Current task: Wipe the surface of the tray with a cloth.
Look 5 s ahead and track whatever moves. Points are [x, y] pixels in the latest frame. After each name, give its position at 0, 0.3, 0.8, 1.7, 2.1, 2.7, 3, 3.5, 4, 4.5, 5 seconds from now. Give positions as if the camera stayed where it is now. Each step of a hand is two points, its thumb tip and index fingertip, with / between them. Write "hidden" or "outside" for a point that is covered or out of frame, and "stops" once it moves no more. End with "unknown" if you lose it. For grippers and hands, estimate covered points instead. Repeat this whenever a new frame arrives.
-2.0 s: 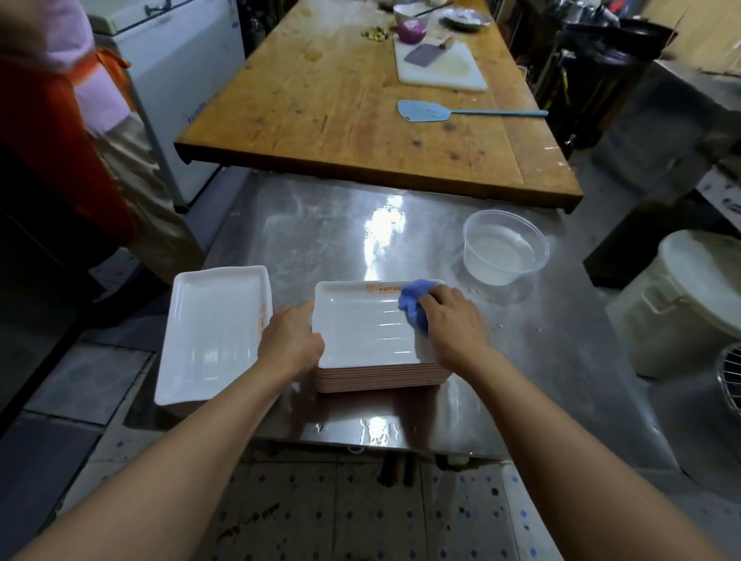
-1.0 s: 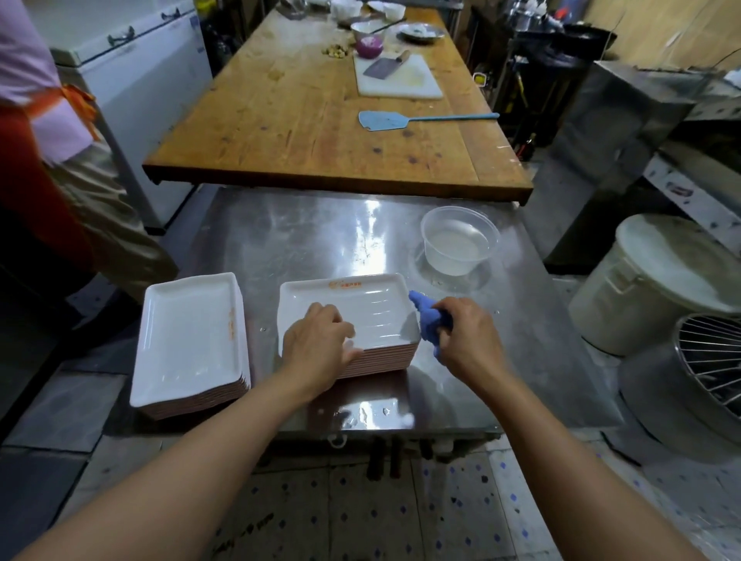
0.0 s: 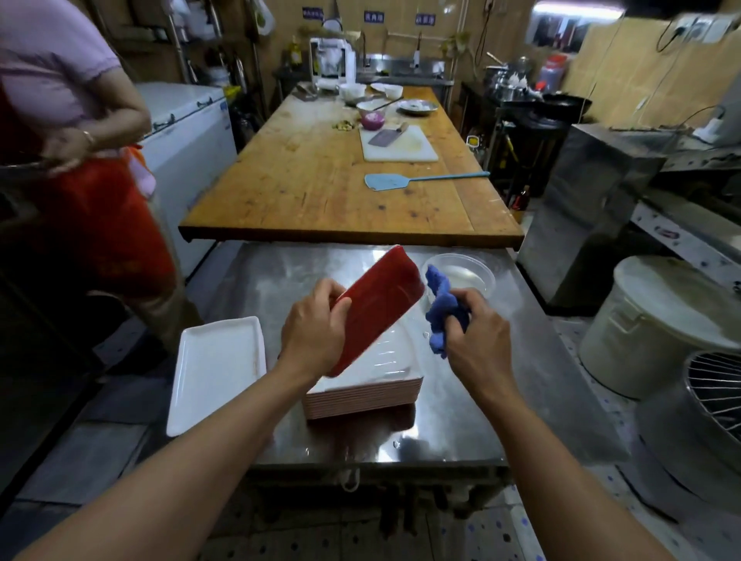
blue cloth: [442, 308] [379, 227] [378, 200] [440, 285] [441, 275] [378, 225] [413, 238] [417, 259] [319, 278] [353, 237] [339, 278]
red and white rectangular tray: [370, 307] [345, 300] [341, 289] [377, 257] [367, 272] [361, 286] [350, 278] [349, 260] [349, 268] [296, 289] [253, 311]
left hand: [344, 294]/[342, 298] [312, 269]/[316, 276] [291, 253]/[302, 261] [320, 250]/[338, 246] [345, 226]/[307, 162] [347, 244]/[331, 218] [312, 244]/[300, 227] [319, 244]/[311, 247] [305, 242]/[316, 268] [266, 269]/[265, 281] [197, 297]/[198, 304]
right hand: [453, 313]/[444, 296] [392, 261]/[382, 224] [380, 230]/[375, 200] [419, 287]/[447, 252] [417, 299]/[431, 246] [372, 247]/[369, 184] [415, 264]/[405, 210] [417, 299]/[415, 241] [315, 318]/[312, 266] [348, 260]/[347, 226] [341, 279]/[332, 280]

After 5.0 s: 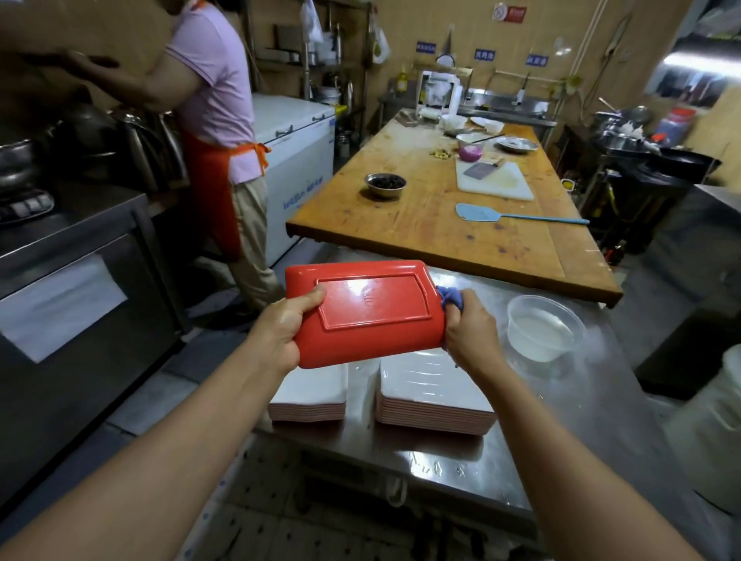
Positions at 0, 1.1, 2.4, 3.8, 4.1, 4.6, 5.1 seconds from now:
blue cloth: [449, 297] [414, 352] [406, 353] [463, 389] [455, 356] [429, 378] [474, 396]
red and white rectangular tray: [366, 310] [309, 366] [312, 349] stops
red and white rectangular tray: [431, 378] [431, 378] [441, 362] [439, 361] [436, 359] [448, 361] [451, 366]
left hand: [332, 288]/[330, 293] [301, 422]/[303, 409] [385, 380]/[384, 358] [383, 381]/[391, 356] [383, 383]/[390, 355] [383, 382]/[387, 355] [381, 382]/[383, 361]
right hand: [452, 298]/[442, 297] [413, 344]/[413, 338] [415, 369]/[409, 356] [481, 397]/[469, 390] [460, 369]/[458, 353] [443, 392]/[429, 381] [502, 400]/[485, 394]

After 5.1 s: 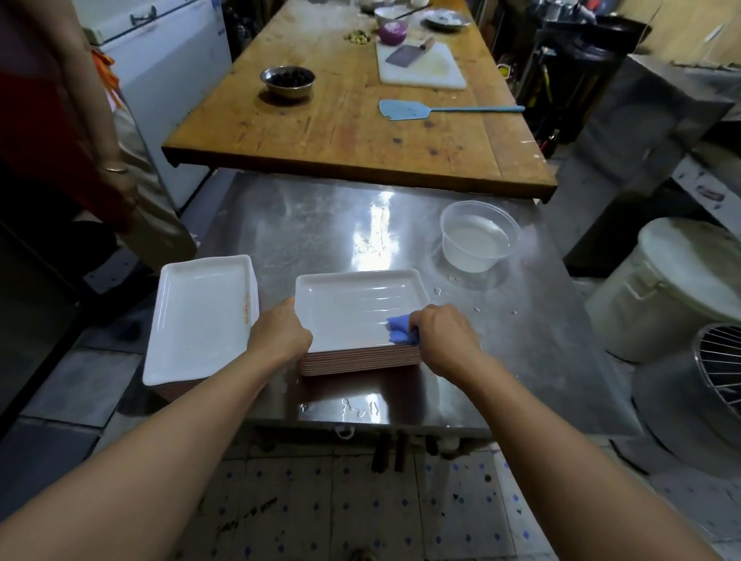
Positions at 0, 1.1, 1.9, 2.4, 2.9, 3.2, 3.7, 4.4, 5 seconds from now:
blue cloth: [403, 330] [464, 298] [325, 120] [423, 142] [425, 199] [440, 188] [448, 181] [427, 192] [443, 225]
red and white rectangular tray: [361, 310] [384, 287] [274, 281] [313, 238] [347, 140] [347, 170] [340, 195] [330, 213] [357, 192]
left hand: [294, 334]/[296, 308] [369, 276]/[359, 275] [267, 190]/[275, 206] [265, 181]/[289, 193] [265, 129]/[295, 123] [303, 144]/[294, 136] [321, 119]/[323, 91] [297, 160]/[292, 142] [321, 167]/[311, 165]
right hand: [433, 330]/[415, 324] [483, 305]/[467, 291] [336, 142]/[340, 104] [420, 141]/[439, 116] [416, 191]/[454, 176] [415, 191]/[468, 159] [424, 200]/[465, 139] [452, 201]/[451, 171] [427, 253]/[453, 205]

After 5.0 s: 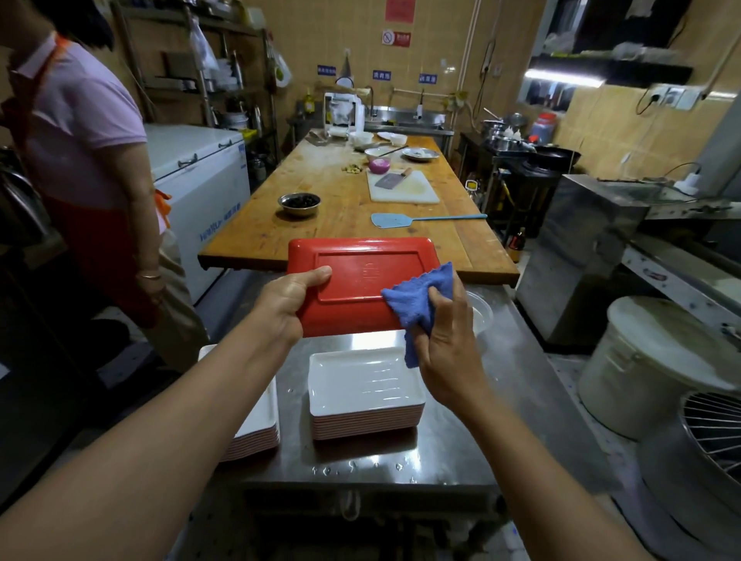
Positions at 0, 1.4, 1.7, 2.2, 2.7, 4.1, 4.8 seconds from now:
blue cloth: [417, 303] [365, 317] [330, 330] [320, 360] [324, 371] [387, 380] [354, 362]
red and white rectangular tray: [362, 285] [285, 312] [239, 314] [232, 378] [233, 401] [231, 386] [231, 386]
left hand: [338, 271]/[330, 269] [241, 295]/[233, 296] [236, 325]/[231, 316] [203, 437]/[210, 433] [224, 473]/[215, 457] [312, 389]/[309, 377] [309, 392]/[317, 365]
right hand: [408, 322]/[422, 290] [373, 314]/[367, 316] [339, 319]/[330, 319] [329, 347]/[320, 347] [330, 357]/[324, 357] [391, 380]/[392, 368] [361, 363]/[353, 354]

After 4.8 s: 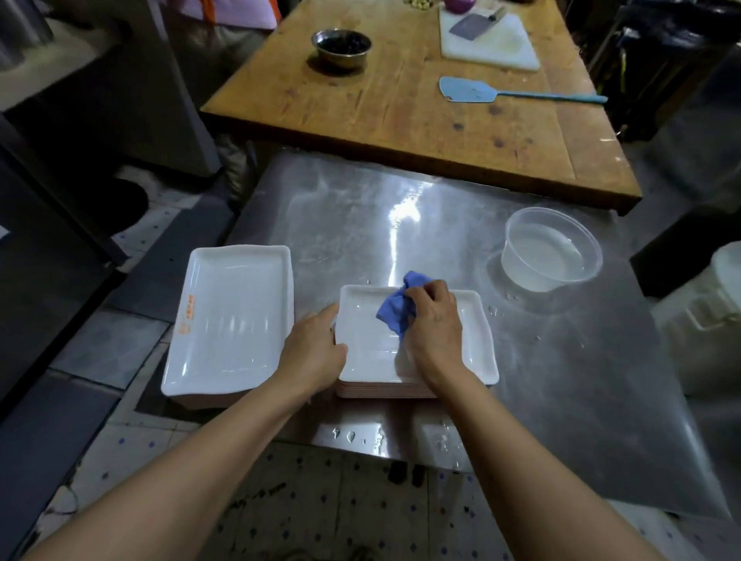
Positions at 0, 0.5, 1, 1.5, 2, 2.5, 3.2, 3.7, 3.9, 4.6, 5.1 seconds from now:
blue cloth: [402, 304] [355, 323] [356, 363] [450, 353] [382, 324] [462, 370] [524, 372] [550, 370] [572, 343] [557, 172] [647, 237]
red and white rectangular tray: [411, 335] [414, 343] [418, 352] [420, 346] [430, 344] [427, 351] [450, 361] [488, 382] [544, 395] hidden hidden
left hand: [336, 339]/[349, 301] [338, 340]/[351, 306] [339, 337]/[350, 307] [336, 333]/[348, 308] [337, 334]/[345, 304] [333, 338]/[341, 314] [423, 371]/[421, 365] [429, 348]/[424, 346] [438, 300]/[429, 301] [389, 249]/[403, 270] [399, 262]/[427, 275]
right hand: [411, 309]/[401, 293] [365, 336]/[351, 313] [375, 378]/[352, 356] [467, 361]/[459, 353] [402, 350]/[385, 324] [481, 376]/[468, 359] [553, 396]/[528, 367] [570, 390]/[553, 364] [588, 359]/[582, 330] [543, 242]/[540, 155] [643, 255]/[680, 211]

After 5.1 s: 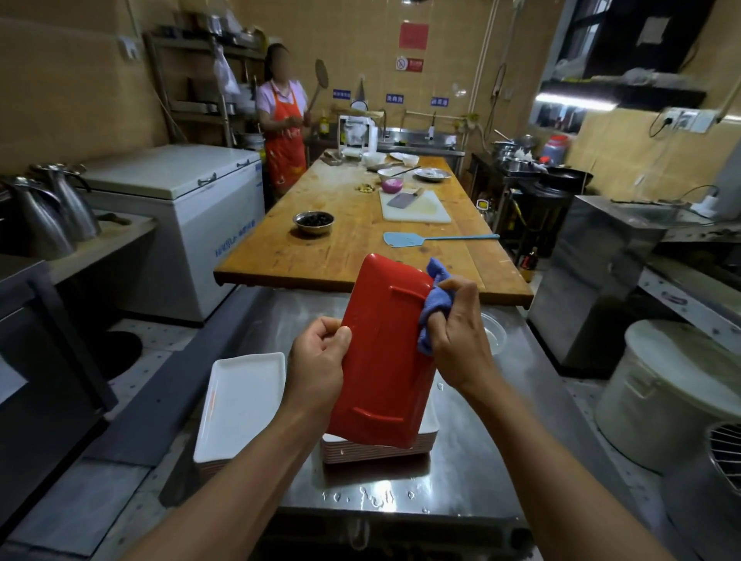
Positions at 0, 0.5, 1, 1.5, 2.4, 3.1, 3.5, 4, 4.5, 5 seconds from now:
blue cloth: [435, 303] [433, 348] [470, 349] [476, 350] [471, 333] [461, 340] [379, 332] [408, 330] [423, 338] [365, 343]
red and white rectangular tray: [383, 350] [391, 319] [410, 335] [411, 348] [402, 347] [399, 327] [401, 323] [373, 321] [347, 330] [269, 340]
left hand: [341, 323]/[353, 327] [343, 308]/[355, 311] [378, 314]/[339, 280] [412, 308]/[399, 289] [375, 313]/[366, 309] [384, 302]/[368, 303] [371, 295]/[358, 306] [349, 296]/[334, 302] [318, 307]/[302, 312] [277, 353]/[252, 350]
right hand: [439, 310]/[439, 292] [427, 348]/[444, 328] [449, 359]/[472, 325] [457, 362]/[468, 322] [463, 339]/[472, 317] [448, 372]/[456, 317] [372, 374]/[376, 314] [407, 363]/[409, 320] [429, 361]/[424, 337] [368, 352]/[364, 330]

